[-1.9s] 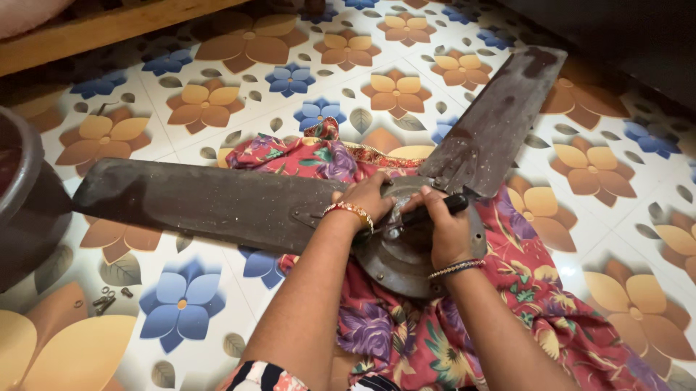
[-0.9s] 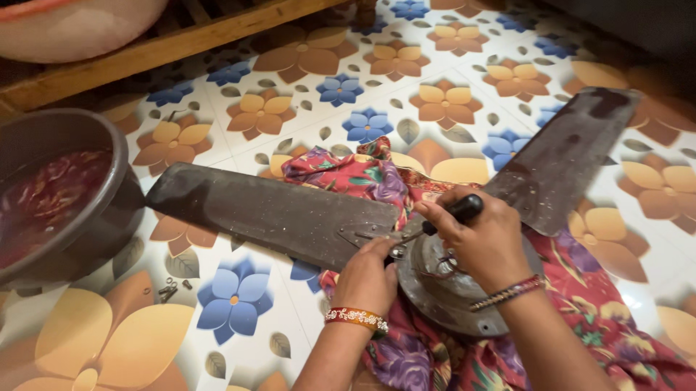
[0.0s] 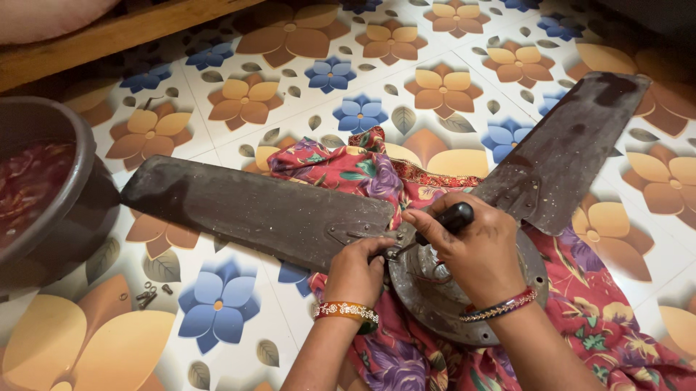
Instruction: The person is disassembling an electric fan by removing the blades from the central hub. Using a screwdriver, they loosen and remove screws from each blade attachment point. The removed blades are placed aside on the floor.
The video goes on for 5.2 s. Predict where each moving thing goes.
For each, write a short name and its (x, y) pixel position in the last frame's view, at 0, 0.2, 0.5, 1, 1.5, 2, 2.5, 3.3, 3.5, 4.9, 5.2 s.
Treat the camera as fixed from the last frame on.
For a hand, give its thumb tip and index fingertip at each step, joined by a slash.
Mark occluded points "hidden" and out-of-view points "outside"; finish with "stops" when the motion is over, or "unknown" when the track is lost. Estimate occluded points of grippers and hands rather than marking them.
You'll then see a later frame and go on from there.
black-handled screwdriver: (433, 230) (432, 230) (413, 215) (416, 208) (411, 209) (389, 209) (397, 203) (384, 214) (390, 213) (393, 215) (403, 218)
left hand: (379, 259)/(390, 241) (381, 259)/(392, 241) (397, 248)/(402, 235) (402, 242)/(404, 229) (404, 231)/(406, 210) (403, 228)/(383, 215) (398, 229)/(391, 186) (403, 228)/(390, 202) (402, 232)/(398, 204) (408, 223)/(390, 209) (410, 232)/(408, 206)
right hand: (408, 216)/(429, 218) (407, 214)/(430, 216) (379, 215)/(408, 213) (400, 205)/(406, 188) (399, 216)/(392, 189) (388, 221)/(384, 189) (385, 215)/(394, 179) (384, 205)/(381, 187) (389, 211)/(389, 188) (391, 209)/(390, 191) (404, 209)/(395, 199)

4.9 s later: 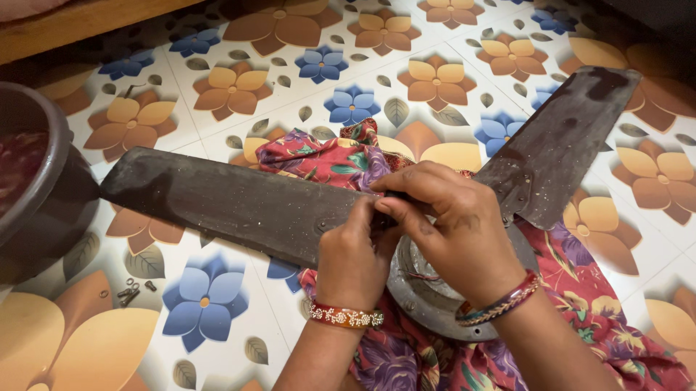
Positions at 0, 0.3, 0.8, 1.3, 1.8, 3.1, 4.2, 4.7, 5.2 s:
left hand: (401, 220)/(382, 205) (403, 230)/(402, 202) (398, 229)/(377, 213) (392, 223)/(373, 208) (393, 218)/(375, 203) (395, 214)/(390, 189) (393, 219)/(374, 203) (388, 218)/(384, 199) (389, 220)/(378, 198)
right hand: (384, 206)/(383, 187) (398, 206)/(388, 196) (393, 211)/(374, 185) (378, 216)/(368, 188) (374, 224)/(366, 186) (397, 204)/(373, 172) (375, 223)/(359, 179) (375, 214)/(365, 168) (387, 209)/(371, 176)

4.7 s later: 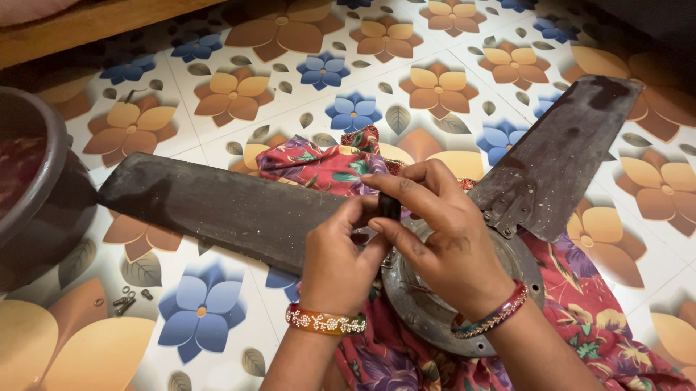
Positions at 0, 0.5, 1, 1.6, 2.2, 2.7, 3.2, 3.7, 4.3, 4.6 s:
left hand: (391, 226)/(386, 207) (392, 229)/(381, 206) (391, 228)/(388, 205) (387, 229)/(385, 192) (396, 230)/(391, 185) (402, 222)/(380, 212) (396, 205)/(399, 165) (399, 208)/(384, 189) (397, 221)/(399, 178) (394, 217)/(384, 189)
right hand: (378, 223)/(369, 177) (391, 218)/(375, 185) (387, 218)/(384, 181) (387, 216)/(385, 180) (385, 218)/(390, 181) (380, 222)/(377, 192) (398, 214)/(402, 189) (395, 230)/(397, 201) (399, 232)/(397, 211) (395, 232)/(391, 201)

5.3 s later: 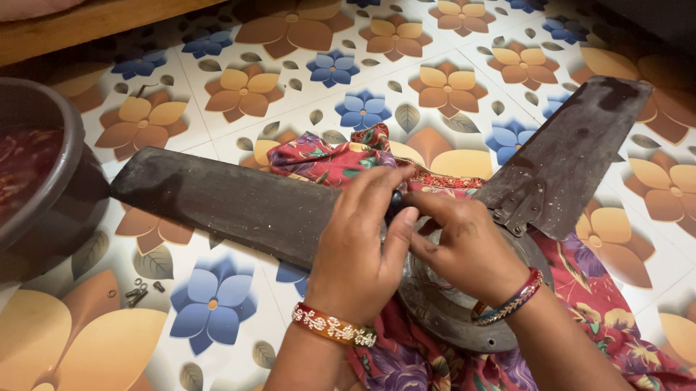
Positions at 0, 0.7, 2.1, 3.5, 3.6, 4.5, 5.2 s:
left hand: (412, 213)/(407, 170) (412, 206)/(415, 166) (413, 211)/(421, 169) (419, 213)/(394, 183) (414, 212)/(405, 168) (406, 205)/(390, 177) (418, 204)/(397, 185)
right hand: (406, 235)/(403, 195) (405, 226)/(403, 190) (407, 231)/(402, 191) (409, 232)/(403, 208) (405, 232)/(399, 203) (404, 229)/(404, 203) (405, 233)/(406, 209)

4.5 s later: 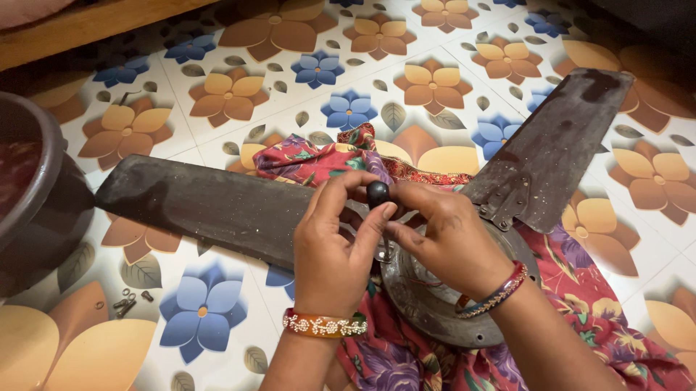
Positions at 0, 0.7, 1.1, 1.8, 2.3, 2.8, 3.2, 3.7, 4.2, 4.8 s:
black-handled screwdriver: (378, 201) (376, 206) (372, 211) (382, 208) (395, 204) (406, 204) (407, 224) (395, 251) (384, 273) (384, 273)
small metal screw: hidden hidden hidden hidden hidden (393, 235) (393, 235) (377, 232) (358, 228) (349, 271)
left hand: (388, 205)/(371, 177) (400, 203)/(377, 185) (399, 206)/(362, 198) (401, 210)/(369, 184) (363, 198)/(363, 179) (368, 253)/(365, 243) (376, 257)/(375, 240) (378, 253)/(370, 244) (368, 240)/(357, 229) (354, 298)/(340, 275)
right hand: (389, 229)/(388, 202) (390, 232)/(390, 208) (386, 238)/(376, 199) (391, 229)/(386, 199) (395, 213)/(405, 186) (396, 201)/(411, 179) (393, 217)/(411, 184) (409, 237)/(403, 222) (368, 232)/(372, 219) (376, 250)/(365, 248)

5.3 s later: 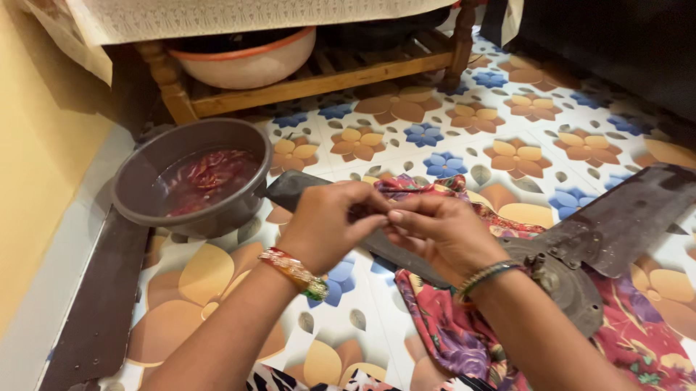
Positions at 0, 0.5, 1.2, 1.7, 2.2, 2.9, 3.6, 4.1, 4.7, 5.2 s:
black-handled screwdriver: (478, 258) (478, 258) (478, 258) (478, 258) (478, 258) (478, 258) (478, 258) (476, 269) (484, 238) (503, 216)
small metal screw: (388, 215) (311, 223) hidden hidden hidden hidden hidden hidden hidden hidden
left hand: (382, 220)/(384, 208) (310, 231)/(308, 222) (284, 239)/(295, 225) (279, 238)/(290, 225) (285, 234)/(291, 225) (302, 231)/(299, 221) (439, 228)/(438, 229) (477, 261)/(469, 245) (460, 255)/(467, 245) (472, 263)/(472, 235)
right hand: (400, 212)/(394, 212) (318, 221)/(319, 226) (303, 265)/(299, 261) (305, 270)/(307, 241) (302, 271)/(301, 248) (340, 251)/(339, 229) (465, 252)/(464, 232) (481, 249)/(481, 234) (491, 227)/(515, 218) (499, 211)/(501, 215)

